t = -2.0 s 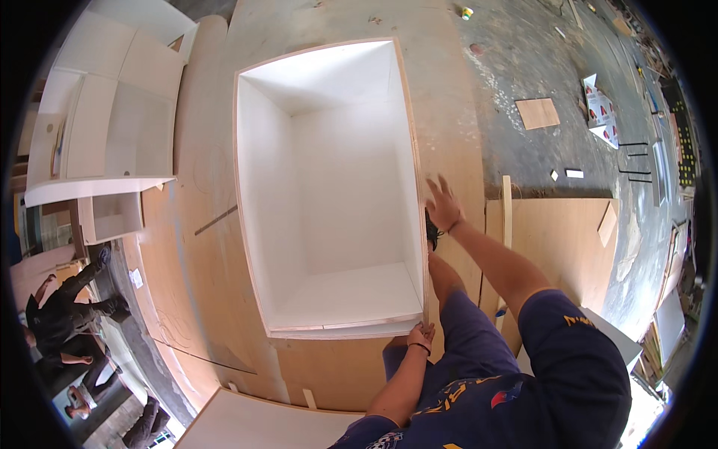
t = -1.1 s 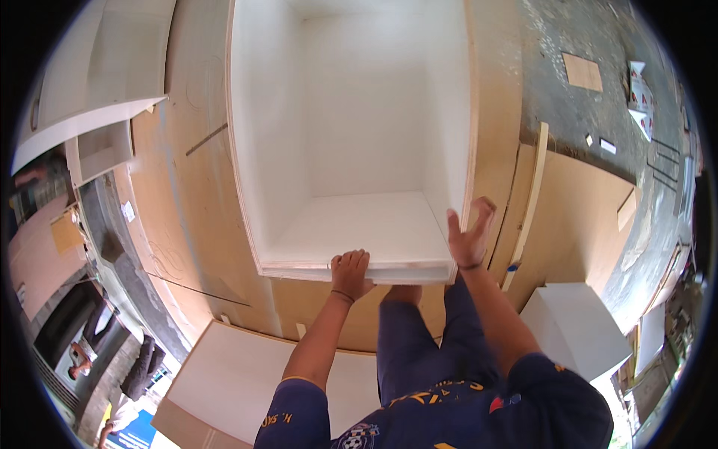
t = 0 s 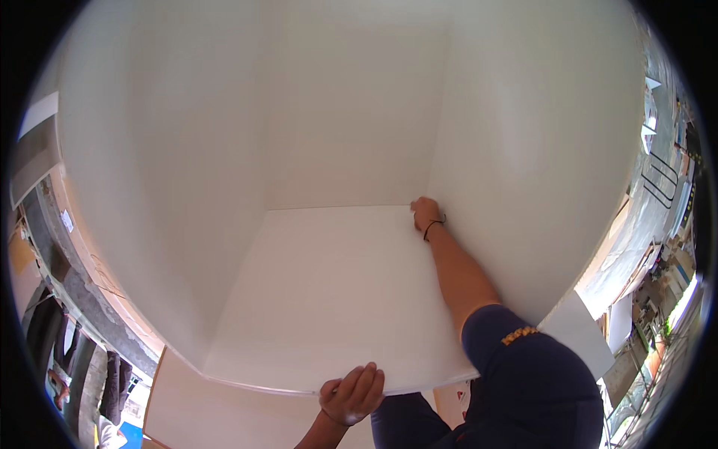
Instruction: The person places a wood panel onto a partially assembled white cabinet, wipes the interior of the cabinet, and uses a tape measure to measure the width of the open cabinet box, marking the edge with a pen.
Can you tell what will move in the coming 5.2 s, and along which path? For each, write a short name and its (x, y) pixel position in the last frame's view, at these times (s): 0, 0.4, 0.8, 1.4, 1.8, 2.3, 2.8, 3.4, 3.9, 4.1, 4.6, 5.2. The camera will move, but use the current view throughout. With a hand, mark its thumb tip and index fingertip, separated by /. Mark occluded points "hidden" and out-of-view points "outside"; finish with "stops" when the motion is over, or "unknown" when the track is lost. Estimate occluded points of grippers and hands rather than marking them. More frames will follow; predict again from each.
white-faced plywood panel: (334, 301) (334, 300) (332, 304) (327, 304) (300, 316) (322, 317) (339, 320) (331, 308) (344, 303) (344, 304) (357, 308) (345, 291)
left hand: (394, 383)/(386, 371) (381, 391)/(387, 386) (379, 389)/(383, 385) (378, 388)/(382, 383) (383, 383)/(382, 371) (395, 374)/(389, 365) (394, 380)/(390, 368) (422, 370)/(419, 348) (407, 359)/(406, 349) (407, 360)/(406, 352) (430, 377)/(443, 343) (424, 370)/(435, 316)
right hand: (437, 195)/(440, 196) (419, 185)/(421, 192) (414, 197)/(416, 205) (413, 172)/(418, 176) (416, 193)/(422, 199) (449, 235)/(454, 237) (471, 242)/(479, 253) (478, 273)/(485, 277) (446, 299)/(453, 304) (459, 287)/(464, 294) (497, 352)/(508, 338) (452, 349)/(466, 332)

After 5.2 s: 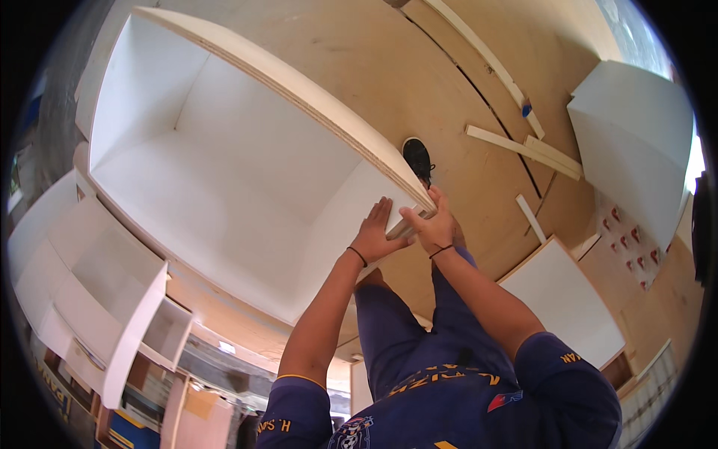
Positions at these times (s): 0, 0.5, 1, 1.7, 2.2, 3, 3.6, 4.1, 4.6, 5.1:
white-faced plywood panel: (342, 230) (356, 234) (356, 234) (356, 234) (355, 232) (379, 246) (373, 245) (343, 250) stops
left hand: (408, 240)/(387, 199) (275, 280)/(231, 281) (220, 278)/(206, 286) (224, 284)/(210, 298) (195, 267)/(183, 278) (214, 272)/(200, 280) (223, 264)/(207, 270) (221, 265)/(204, 269) (221, 263)/(202, 267) (386, 250)/(371, 227)
right hand: (407, 210)/(432, 189) (315, 201)/(340, 197) (344, 124)/(347, 126) (343, 125)/(351, 124) (353, 128)/(358, 128) (372, 154)/(376, 156) (361, 162)/(364, 162) (367, 201)/(376, 196) (379, 198)/(386, 198) (414, 229)/(397, 212)

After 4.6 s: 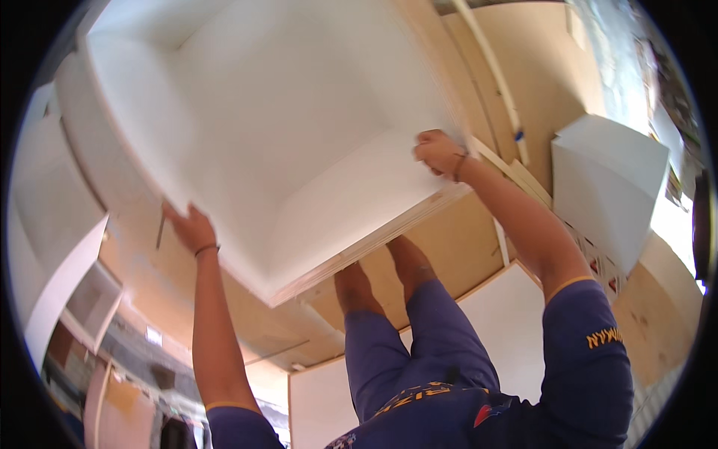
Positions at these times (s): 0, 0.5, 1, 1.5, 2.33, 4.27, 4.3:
white-faced plywood panel: (353, 213) (341, 212) (351, 201) (358, 202) (396, 177) (372, 203) (366, 205)
left hand: (189, 201)/(163, 201) (409, 214)/(399, 184) (407, 215)/(405, 196) (402, 219)/(399, 192) (390, 220)/(390, 188) (349, 253)/(339, 236) (344, 261)/(334, 244)
right hand: (417, 153)/(423, 156) (447, 193)/(440, 168) (445, 196)/(440, 173) (437, 194)/(437, 174) (432, 173)/(454, 173) (436, 212)/(438, 203) (442, 221)/(439, 212)

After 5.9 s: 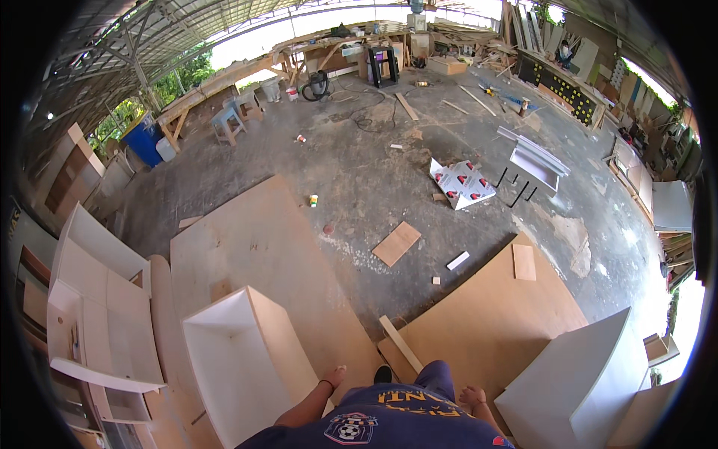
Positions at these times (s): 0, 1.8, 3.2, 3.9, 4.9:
left hand: (345, 371)/(343, 373) (370, 162)/(368, 166) (370, 91)/(367, 94) (376, 78)/(373, 80) (388, 81)/(385, 82)
right hand: (459, 397)/(459, 394) (434, 119)/(435, 121) (422, 89)/(424, 91) (411, 82)/(412, 85) (396, 84)/(396, 88)

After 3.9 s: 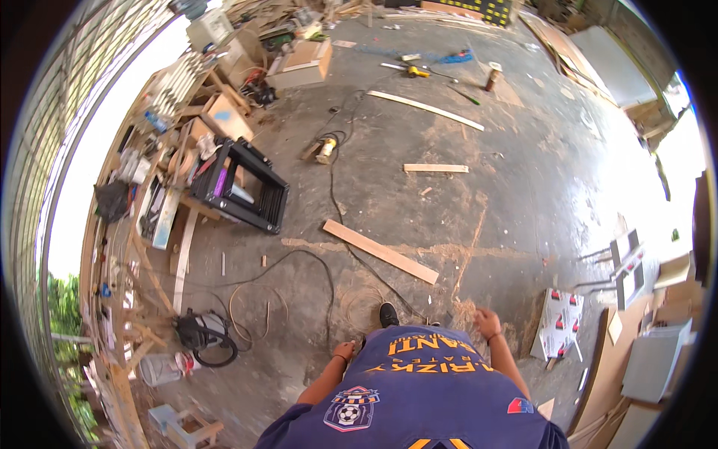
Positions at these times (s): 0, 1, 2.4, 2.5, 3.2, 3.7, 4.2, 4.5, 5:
left hand: (355, 340)/(354, 347) (366, 300)/(358, 305) (330, 293)/(336, 301) (328, 313)/(336, 317) (275, 295)/(281, 298) (81, 236)/(74, 236) (65, 214)/(64, 217) (57, 246)/(50, 246) (57, 271)/(53, 270)
right hand: (475, 314)/(475, 310) (457, 353)/(458, 352) (419, 191)/(419, 192) (407, 194)/(407, 196) (322, 189)/(322, 191) (286, 198)/(286, 201) (202, 213)/(204, 215) (162, 238)/(164, 240) (101, 279)/(100, 280)

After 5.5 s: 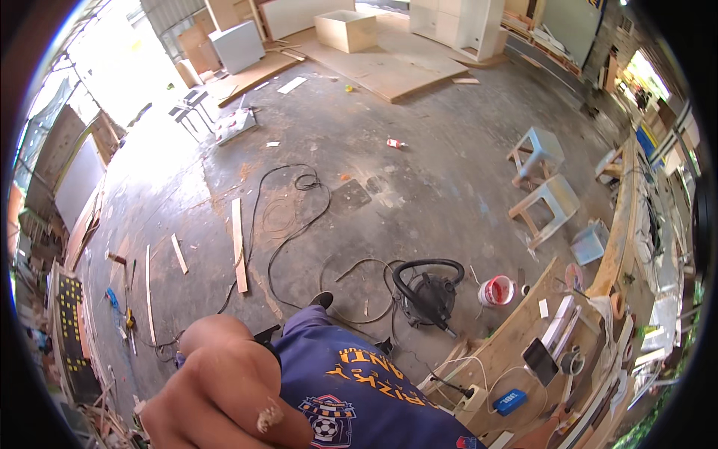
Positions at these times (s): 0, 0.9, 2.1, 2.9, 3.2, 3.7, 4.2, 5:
black and yellow tape measure: hidden hidden (338, 104) (376, 71) (405, 95) (389, 52) (381, 36) (360, 20)
thin white pen: hidden (297, 203) (310, 96) (308, 44) (325, 60) (334, 44) (341, 33) hidden
right hand: (554, 393)/(566, 399) (608, 299)/(628, 295) (340, 114)/(343, 117) (377, 76)/(376, 79) (400, 109)/(404, 112) (390, 55)/(390, 56) (384, 39)/(383, 39) (362, 22)/(362, 22)

